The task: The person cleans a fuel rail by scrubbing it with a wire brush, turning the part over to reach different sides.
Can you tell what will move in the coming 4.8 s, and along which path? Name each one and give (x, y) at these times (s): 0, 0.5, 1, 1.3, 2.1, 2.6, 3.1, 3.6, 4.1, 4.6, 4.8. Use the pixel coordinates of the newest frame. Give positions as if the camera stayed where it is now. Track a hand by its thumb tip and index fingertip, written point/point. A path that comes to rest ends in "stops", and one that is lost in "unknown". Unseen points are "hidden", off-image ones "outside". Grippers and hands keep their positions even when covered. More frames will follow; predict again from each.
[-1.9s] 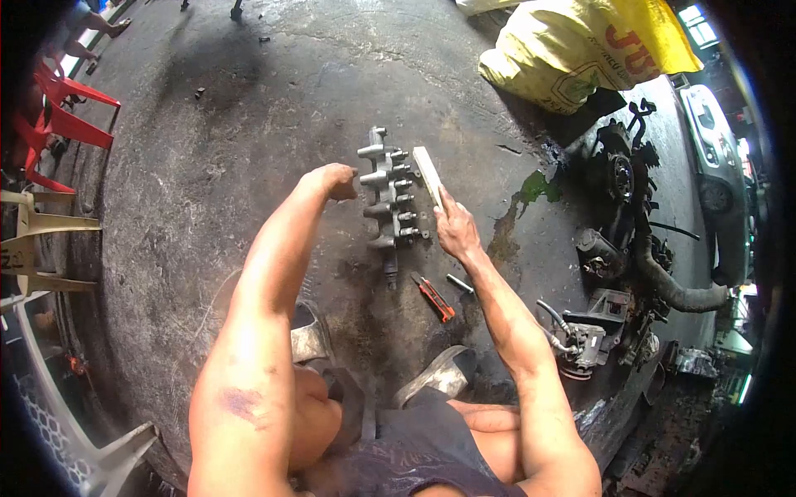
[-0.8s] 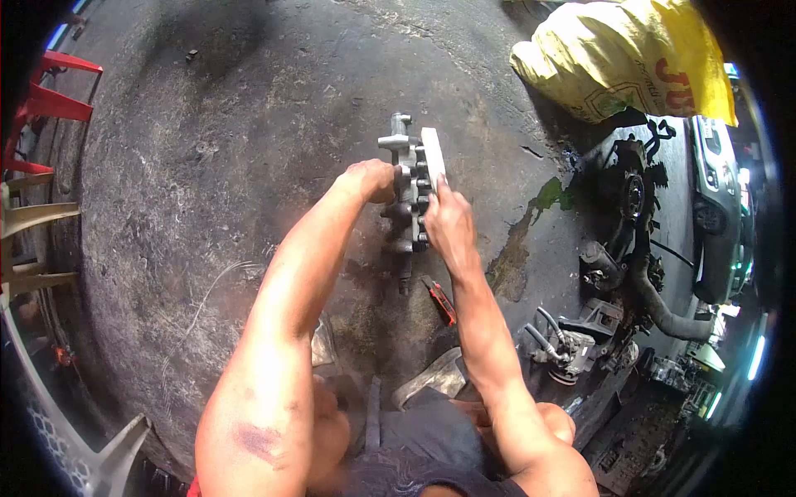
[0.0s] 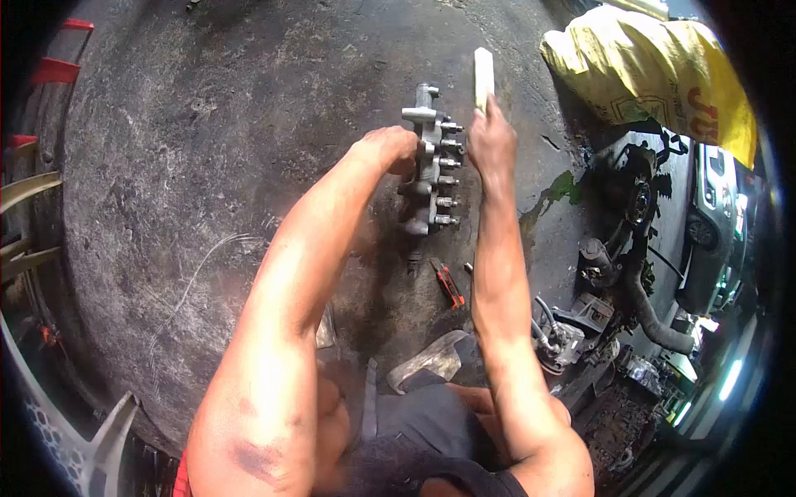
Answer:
wooden-handled wire brush: (485, 87) (477, 110) (471, 148) (472, 104) (452, 147) (450, 164) (455, 163) (450, 189) (448, 215) (453, 210) (495, 153)
left hand: (402, 166)/(410, 156) (399, 157)/(421, 145) (394, 150)/(419, 143) (394, 152)/(420, 146) (400, 157)/(416, 152) (394, 152)/(422, 148) (389, 155)/(418, 147) (385, 154)/(393, 151) (389, 156)/(417, 149) (376, 152)/(413, 142) (373, 152)/(408, 144)
right hand: (479, 112)/(488, 97) (472, 139)/(483, 122) (463, 186)/(477, 162) (466, 132)/(478, 114) (443, 181)/(459, 156) (441, 200)/(452, 176) (450, 199)/(459, 178) (443, 231)/(455, 206) (448, 257)/(456, 234) (449, 249)/(459, 223) (483, 193)/(499, 167)

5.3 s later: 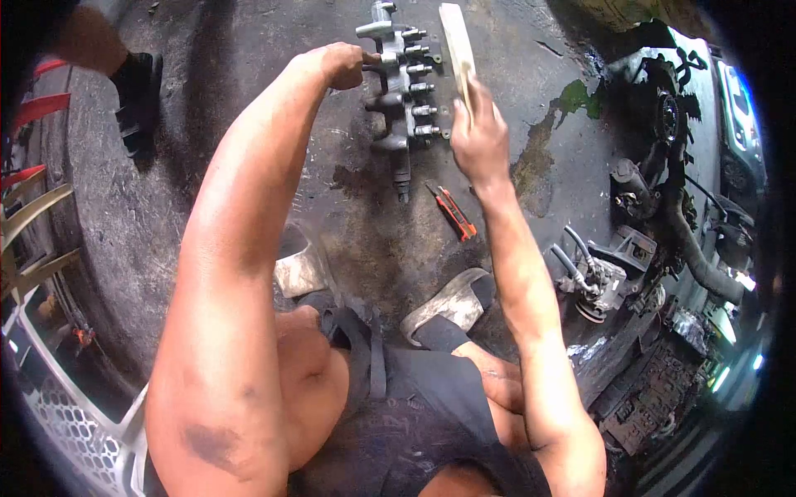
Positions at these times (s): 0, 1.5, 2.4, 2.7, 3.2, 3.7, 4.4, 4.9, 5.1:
wooden-handled wire brush: (461, 55) (437, 96) hidden hidden (495, 174) (506, 228) (663, 425) (514, 185) (485, 164)
left hand: (341, 70)/(380, 56) (339, 80)/(365, 68) unknown
right hand: (463, 102)/(470, 77) (437, 147)/(446, 118) (519, 210)/(507, 186) (514, 218)/(507, 194) (506, 217)/(522, 210) (525, 256)/(526, 241) (658, 435)/(661, 417) (533, 222)/(538, 208) (501, 203)/(511, 190)

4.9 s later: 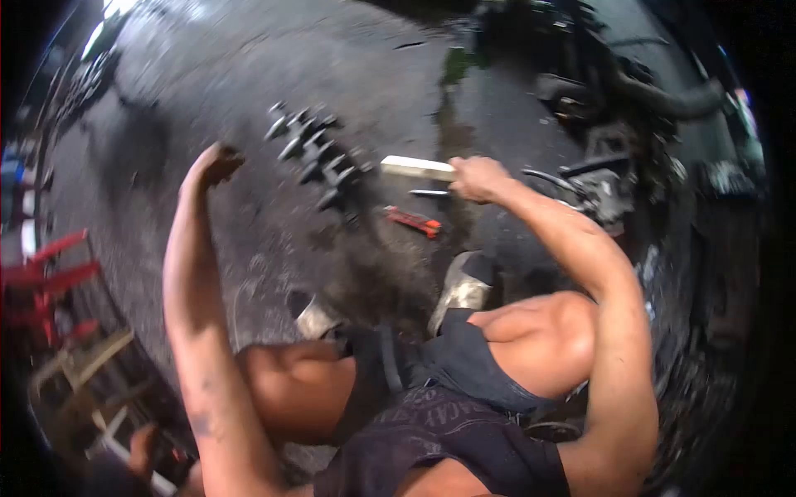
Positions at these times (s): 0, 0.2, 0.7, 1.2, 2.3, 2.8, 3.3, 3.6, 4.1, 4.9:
grey metal fuel rail: (317, 155) (317, 155) (317, 155) (317, 155) (343, 141) stops
wooden-handled wire brush: (423, 169) (402, 169) (324, 213) (328, 207) (355, 159) (346, 145) (333, 129) (336, 129) (328, 115) (346, 140)
left hand: (242, 159)/(235, 165) (243, 170)/(236, 177) (261, 172)/(254, 168) (281, 136)/(269, 137) (295, 142)/(293, 139) (296, 142)/(296, 140) (298, 143)/(295, 138) (297, 143)/(292, 137) (298, 142)/(294, 138) (292, 141)/(293, 144)
right hand: (456, 186)/(457, 172) (432, 189)/(435, 174) (349, 228)/(357, 209) (364, 209)/(363, 202) (361, 180)/(364, 189) (350, 165)/(354, 181) (337, 148)/(342, 166) (341, 147)/(350, 162) (340, 122)/(348, 145) (356, 158)/(369, 166)

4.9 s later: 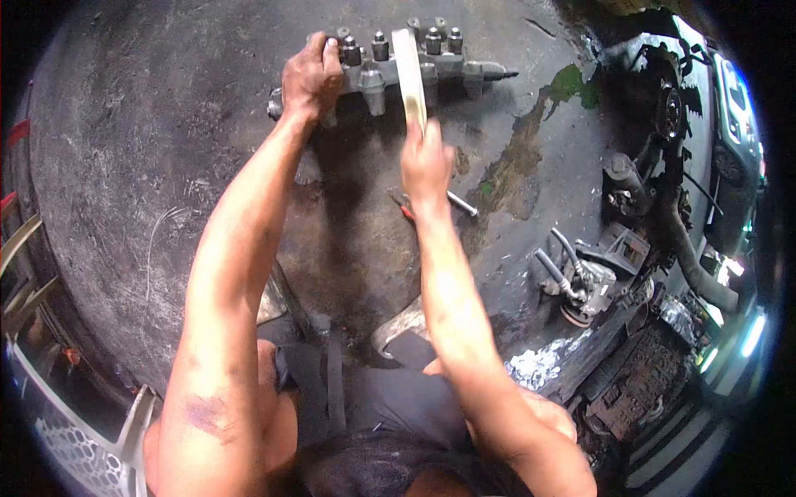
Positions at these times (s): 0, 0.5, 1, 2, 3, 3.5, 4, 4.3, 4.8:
wooden-handled wire brush: (412, 87) (406, 51) (409, 47) (460, 127) (453, 48) (477, 34) (485, 77) (458, 32) (466, 50)
right hand: (412, 120)/(419, 137) (399, 93)/(408, 105) (400, 81)/(408, 95) (457, 159)/(425, 181) (461, 72)/(432, 99) (482, 57)/(459, 86) (486, 105)/(459, 137) (465, 52)/(447, 86) (470, 83)/(451, 118)

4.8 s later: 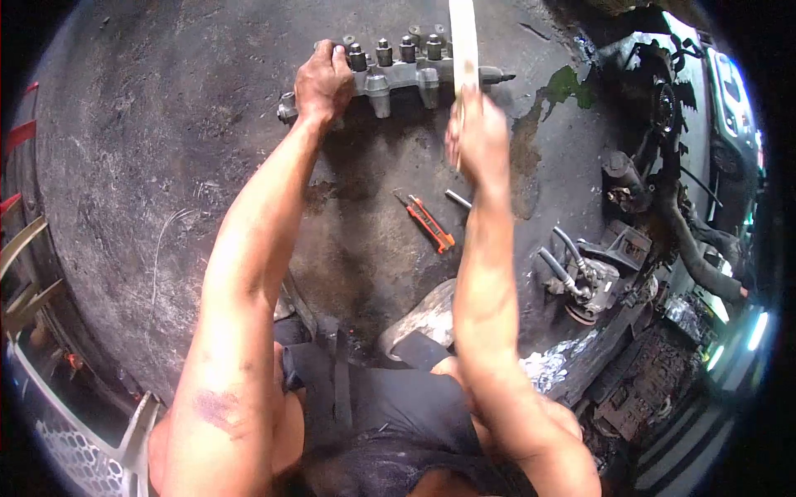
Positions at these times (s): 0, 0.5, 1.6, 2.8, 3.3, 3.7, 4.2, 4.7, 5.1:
grey metal fuel rail: (392, 76) (391, 78) (391, 78) (406, 93) (371, 90) (341, 83) stops
wooden-handled wire brush: (465, 52) (463, 104) (449, 43) (505, 132) (476, 126) (460, 118) (430, 134) (417, 94) (413, 81)
left hand: (341, 47)/(336, 53) (339, 47)/(336, 50) (337, 52)/(335, 56) (346, 28)/(340, 18) (303, 84)/(292, 93) (277, 96)/(247, 80) (326, 70)/(312, 37) (321, 65)/(311, 37) (322, 63)/(312, 32)
right hand: (469, 83)/(453, 117) (458, 134)/(447, 163) (447, 56)/(433, 87) (484, 151)/(468, 164) (455, 152)/(441, 162) (443, 146)/(430, 158) (421, 159)/(441, 150) (407, 133)/(423, 115) (407, 113)/(419, 96)

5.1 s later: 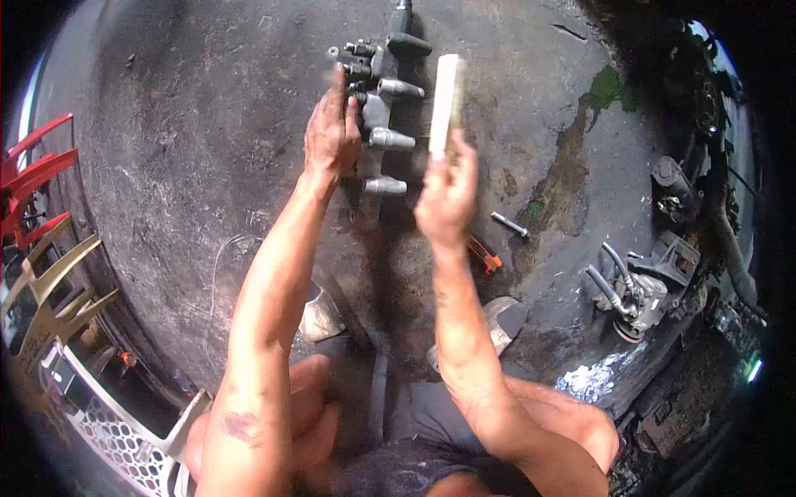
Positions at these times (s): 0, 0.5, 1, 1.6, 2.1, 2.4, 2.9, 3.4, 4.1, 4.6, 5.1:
grey metal fuel rail: (378, 111) (376, 112) (378, 112) (376, 114) (376, 113) (377, 115) (376, 113) (374, 117) (366, 107) (335, 330) (261, 152)
wooden-handled wire brush: (445, 112) (429, 82) (442, 53) (427, 103) (405, 66) (465, 94) (410, 74) (461, 114) (491, 131) (493, 132) (444, 97)
left hand: (352, 98)/(337, 66) (355, 100)/(338, 70) (342, 103)/(337, 87) (340, 97)/(339, 93) (341, 96)/(341, 94) (340, 98)/(343, 99) (342, 97)/(341, 95) (307, 178)/(309, 187) (354, 223)/(332, 213) (238, 391)/(207, 361) (110, 79)/(129, 104)
right hand: (441, 147)/(453, 126) (424, 120)/(439, 98) (443, 80)/(453, 65) (441, 143)/(444, 113) (416, 86)/(416, 66) (491, 132)/(488, 109) (444, 103)/(438, 82) (474, 156)/(481, 125) (493, 176)/(500, 149) (492, 189)/(494, 155) (459, 171)/(468, 95)

